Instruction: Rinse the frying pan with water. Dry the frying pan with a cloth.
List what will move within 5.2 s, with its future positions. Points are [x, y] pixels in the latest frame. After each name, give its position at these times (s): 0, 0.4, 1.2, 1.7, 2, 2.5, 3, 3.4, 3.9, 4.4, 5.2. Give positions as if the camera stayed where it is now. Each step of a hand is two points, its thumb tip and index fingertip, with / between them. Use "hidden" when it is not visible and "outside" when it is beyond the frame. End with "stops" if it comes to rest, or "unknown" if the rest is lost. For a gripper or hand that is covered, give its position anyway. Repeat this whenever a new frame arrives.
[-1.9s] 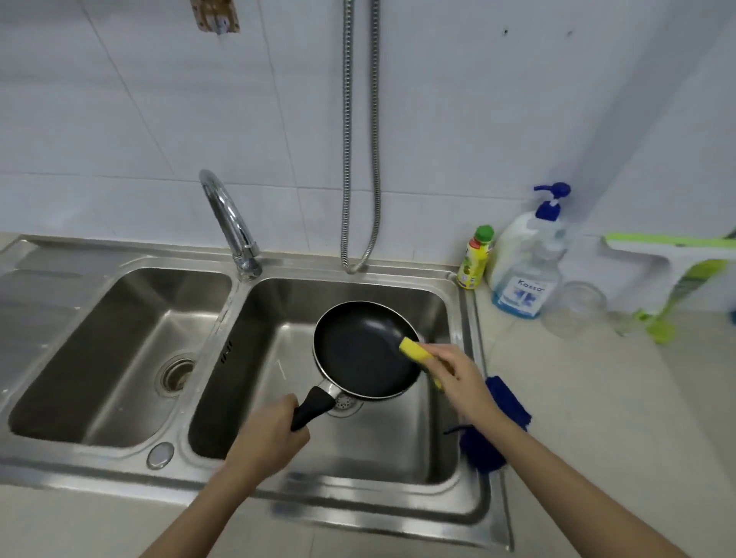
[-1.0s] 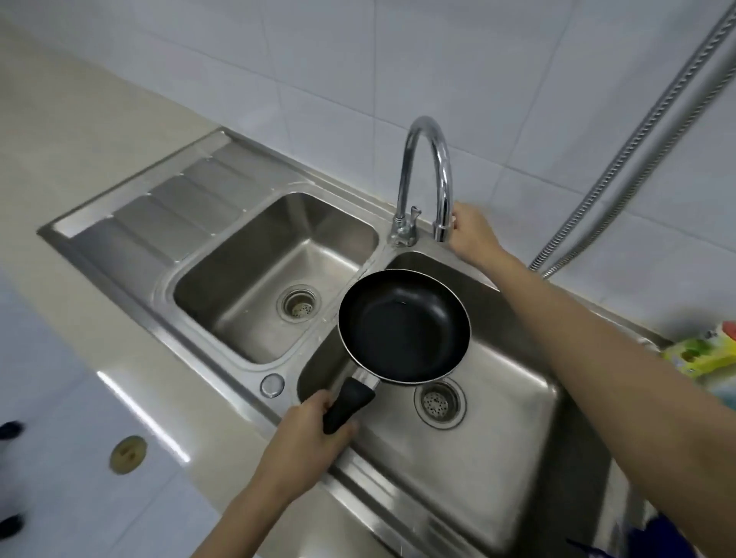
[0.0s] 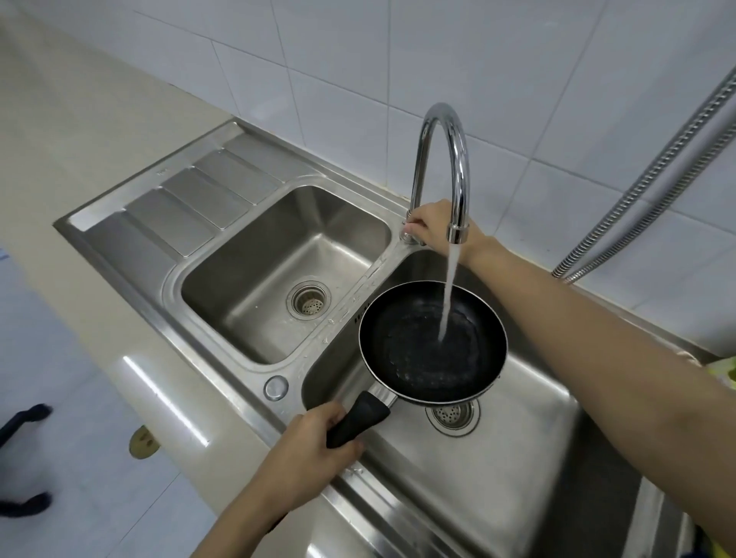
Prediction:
black frying pan: [432, 343] [437, 340] [427, 358] [452, 347] [431, 339] [428, 363] [443, 386] [494, 425] [591, 465] [701, 472] [605, 376]
dark blue cloth: outside outside outside outside outside outside outside outside outside [641, 470] [559, 412]
chrome gooseneck faucet: [438, 168] [438, 169] [438, 167] [439, 169] [439, 167] [440, 168] [440, 185] stops
left hand: [359, 438]/[340, 440] [362, 434]/[347, 436] [370, 424]/[359, 436] [401, 406]/[394, 435] [383, 395]/[375, 413] [361, 426]/[340, 436] [357, 441]/[350, 433] [386, 454]/[376, 443] [474, 519]/[457, 503] [540, 525]/[519, 514] [486, 452]/[462, 448]
right hand: [405, 226]/[411, 234] [406, 225]/[412, 233] [413, 220]/[415, 226] [412, 219]/[414, 223] [411, 220]/[412, 224] [436, 215]/[439, 224] [645, 480]/[648, 460] outside outside [620, 496]/[637, 428] [550, 409]/[554, 377]

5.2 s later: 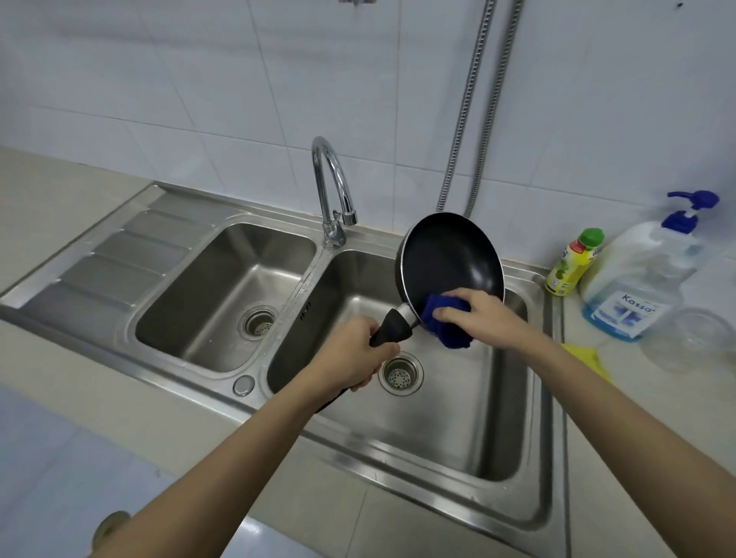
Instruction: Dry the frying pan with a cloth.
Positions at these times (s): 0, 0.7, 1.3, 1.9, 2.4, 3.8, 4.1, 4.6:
black frying pan: [449, 274] [460, 288] [502, 327] [503, 315] [440, 279] [430, 269] [461, 260] [418, 275]
dark blue cloth: [446, 319] [459, 332] [515, 279] [493, 276] [464, 321] [493, 288] [464, 336] [434, 237]
left hand: [396, 346]/[383, 352] [395, 343]/[380, 348] [428, 369]/[408, 369] [420, 370]/[421, 364] [404, 358]/[399, 353] [387, 348]/[394, 374] [431, 340]/[429, 369] [398, 347]/[393, 369]
right hand: [434, 312]/[437, 297] [450, 336]/[460, 323] [497, 298]/[510, 270] [476, 274]/[499, 252] [453, 316]/[461, 292] [493, 267]/[498, 265] [445, 336]/[474, 322] [432, 260]/[434, 233]

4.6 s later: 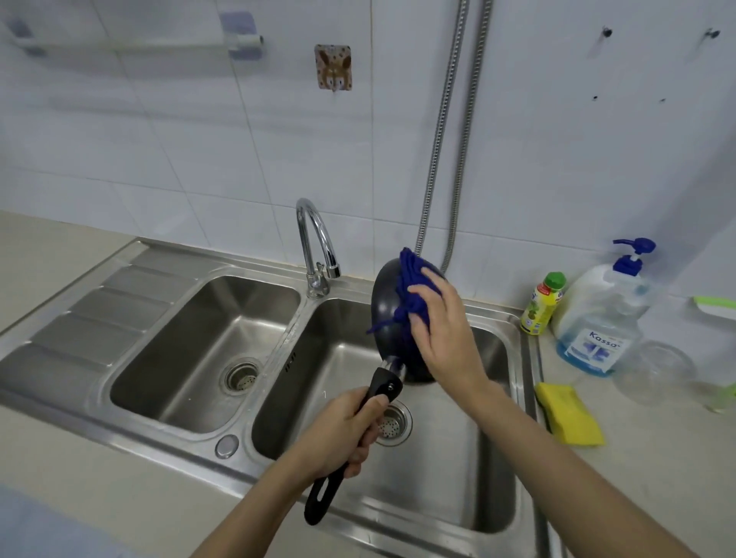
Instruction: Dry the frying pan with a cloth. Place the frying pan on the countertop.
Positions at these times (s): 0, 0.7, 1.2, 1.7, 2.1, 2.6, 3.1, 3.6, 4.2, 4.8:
black frying pan: [400, 324] [476, 353] [442, 370] [429, 314] [472, 360] [557, 362] outside hidden hidden outside
dark blue cloth: [413, 286] [380, 294] [455, 291] [482, 316] [509, 402] [581, 456] [581, 456] [581, 456] hidden hidden
left hand: [385, 396]/[381, 419] [414, 433]/[404, 456] [404, 424]/[397, 451] [396, 393]/[400, 422] [430, 433]/[419, 440] [481, 440]/[454, 441] outside unknown
right hand: [413, 310]/[413, 284] [379, 311]/[374, 289] [475, 288]/[476, 265] [493, 308]/[493, 296] [532, 396]/[535, 378] [672, 455]/[631, 460] outside unknown

